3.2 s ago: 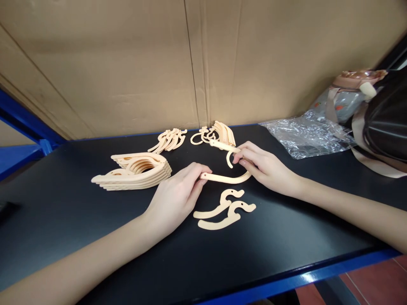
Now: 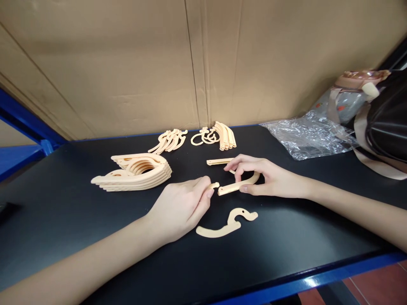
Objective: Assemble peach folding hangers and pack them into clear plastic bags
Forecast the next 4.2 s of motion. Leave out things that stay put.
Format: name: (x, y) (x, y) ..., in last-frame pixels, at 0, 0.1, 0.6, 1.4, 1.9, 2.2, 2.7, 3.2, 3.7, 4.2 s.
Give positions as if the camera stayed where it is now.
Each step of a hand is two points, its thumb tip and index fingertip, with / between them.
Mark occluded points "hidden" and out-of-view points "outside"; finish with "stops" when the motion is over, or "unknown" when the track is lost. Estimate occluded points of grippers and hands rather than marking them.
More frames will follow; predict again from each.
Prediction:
peach folding hanger body with hook: (240, 184) (240, 185) (240, 188) (239, 188) (239, 189) (239, 188) (240, 190) stops
peach curved hanger end piece: (210, 188) (210, 190) (209, 196) (210, 197) (210, 197) (210, 195) (212, 202) (212, 205) stops
left hand: (210, 190)/(202, 203) (210, 190)/(201, 204) (226, 204)/(198, 209) (223, 202)/(203, 212) (223, 201)/(201, 211) (223, 199)/(202, 208) (222, 202)/(202, 205) (220, 203)/(202, 205) (220, 203)/(203, 207) (218, 203)/(204, 209)
right hand: (240, 193)/(241, 190) (240, 193)/(242, 190) (240, 200)/(242, 194) (237, 201)/(241, 195) (238, 202)/(243, 196) (238, 201)/(242, 195) (239, 204)/(238, 198) stops

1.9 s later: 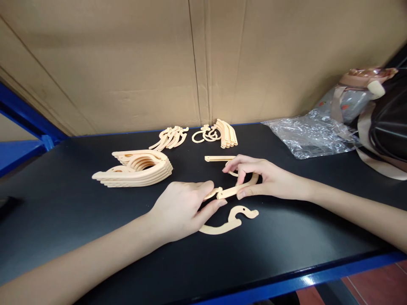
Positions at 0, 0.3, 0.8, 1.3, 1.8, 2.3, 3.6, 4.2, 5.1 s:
peach folding hanger body with hook: (240, 186) (240, 186) (241, 187) (241, 190) (241, 190) (240, 189) (245, 187) (235, 183) (206, 213)
peach curved hanger end piece: (211, 194) (211, 192) (212, 199) (213, 202) (212, 203) (210, 204) (215, 172) (227, 188) (210, 175)
left hand: (224, 199)/(201, 208) (224, 196)/(203, 206) (223, 199)/(203, 202) (221, 201)/(203, 203) (221, 200)/(204, 204) (218, 200)/(204, 206) (205, 190)/(215, 197) (199, 199)/(223, 196) (205, 184)/(211, 187)
right hand: (239, 200)/(244, 194) (239, 199)/(243, 193) (240, 202)/(239, 196) (239, 203)/(242, 200) (239, 202)/(242, 199) (239, 202)/(241, 198) (239, 168)/(230, 167) (241, 169)/(227, 167) (236, 210)/(219, 199)

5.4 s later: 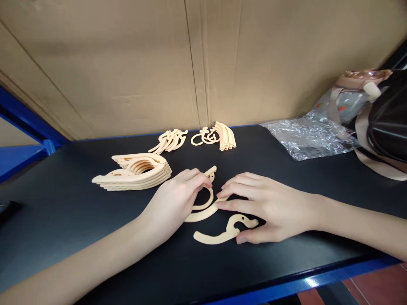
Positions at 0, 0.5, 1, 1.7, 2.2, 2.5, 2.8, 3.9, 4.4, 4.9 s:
peach folding hanger body with hook: (200, 213) (198, 203) (213, 198) (207, 207) (213, 202) (213, 198) (213, 194) stops
peach curved hanger end piece: (211, 176) (211, 178) (209, 176) (207, 172) (205, 168) hidden hidden hidden hidden hidden
peach curved hanger end piece: (229, 233) (243, 201) (244, 189) (246, 176) (249, 177) (250, 171) (246, 181) (238, 186) stops
left hand: (200, 184)/(209, 190) (195, 182)/(208, 191) (209, 196)/(215, 198) (221, 213)/(213, 213) (219, 206)/(219, 205) (221, 203)/(216, 203) (212, 198)/(220, 193) (217, 200)/(220, 193) (219, 199)/(225, 190) (219, 198)/(225, 187)
right hand: (238, 242)/(218, 209) (244, 186)/(228, 187) (241, 189)/(237, 187) (242, 179)/(240, 180) (243, 182)/(245, 181) (244, 175)/(246, 176) (241, 186)/(239, 186) (237, 190)/(239, 198) (235, 190)/(232, 196) (237, 190)/(234, 195)

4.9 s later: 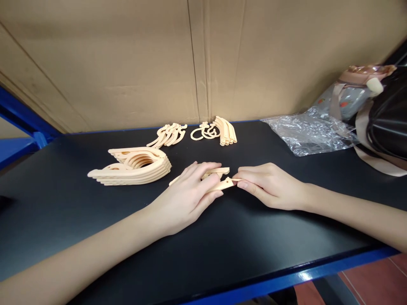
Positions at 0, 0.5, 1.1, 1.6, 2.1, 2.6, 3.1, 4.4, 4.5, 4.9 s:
peach folding hanger body with hook: (216, 187) (218, 188) (219, 191) (219, 192) (218, 189) (217, 190) (204, 205) (198, 212) (197, 214) (200, 216)
peach curved hanger end piece: hidden hidden hidden hidden (217, 178) (218, 178) (211, 166) (205, 162) (205, 162) (210, 165)
peach curved hanger end piece: (238, 180) (239, 181) (240, 188) (241, 193) (238, 187) (246, 187) (250, 199) (229, 199) (229, 205) (226, 226)
left hand: (220, 192)/(226, 181) (219, 192)/(225, 184) (219, 195)/(226, 188) (218, 196)/(223, 192) (218, 193)/(225, 187) (219, 195)/(220, 190) (210, 181)/(214, 176) (205, 176)/(209, 167) (204, 175)/(209, 168) (203, 174)/(216, 171)
right hand: (238, 184)/(234, 190) (239, 188)/(235, 185) (236, 196)/(239, 187) (234, 201)/(247, 193) (236, 196)/(244, 190) (237, 194)/(241, 189) (246, 198)/(245, 201) (239, 232)/(237, 209) (242, 239)/(238, 216) (249, 246)/(243, 244)

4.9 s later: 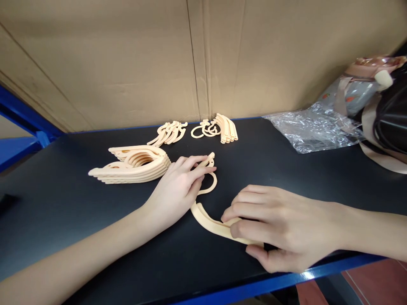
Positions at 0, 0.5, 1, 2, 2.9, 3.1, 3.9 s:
peach folding hanger body with hook: (200, 214) (225, 196) (228, 196) (239, 196) (237, 179) (237, 178) (229, 168)
peach curved hanger end piece: (210, 164) (217, 171) (218, 173) (213, 199) (217, 189) (215, 188) hidden
peach curved hanger end piece: (226, 225) (234, 182) (235, 181) (220, 181) (236, 167) (235, 165) (230, 155)
left hand: (203, 173)/(216, 169) (205, 179)/(223, 175) (209, 185)/(224, 180) (227, 218)/(226, 168) (219, 190)/(227, 159) (220, 189)/(229, 155) (207, 176)/(225, 145)
right hand: (249, 244)/(243, 243) (245, 171)/(236, 173) (245, 166)/(241, 167) (241, 227)/(221, 177) (242, 180)/(250, 182) (243, 177)/(252, 181) (254, 159)/(243, 159)

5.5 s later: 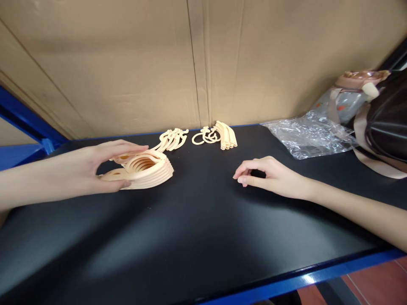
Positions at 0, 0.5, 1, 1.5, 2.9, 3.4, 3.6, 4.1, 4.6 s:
left hand: (145, 176)/(149, 153) (134, 175)/(141, 149) (130, 176)/(139, 150) (130, 174)/(140, 150) (138, 176)/(145, 147) unknown

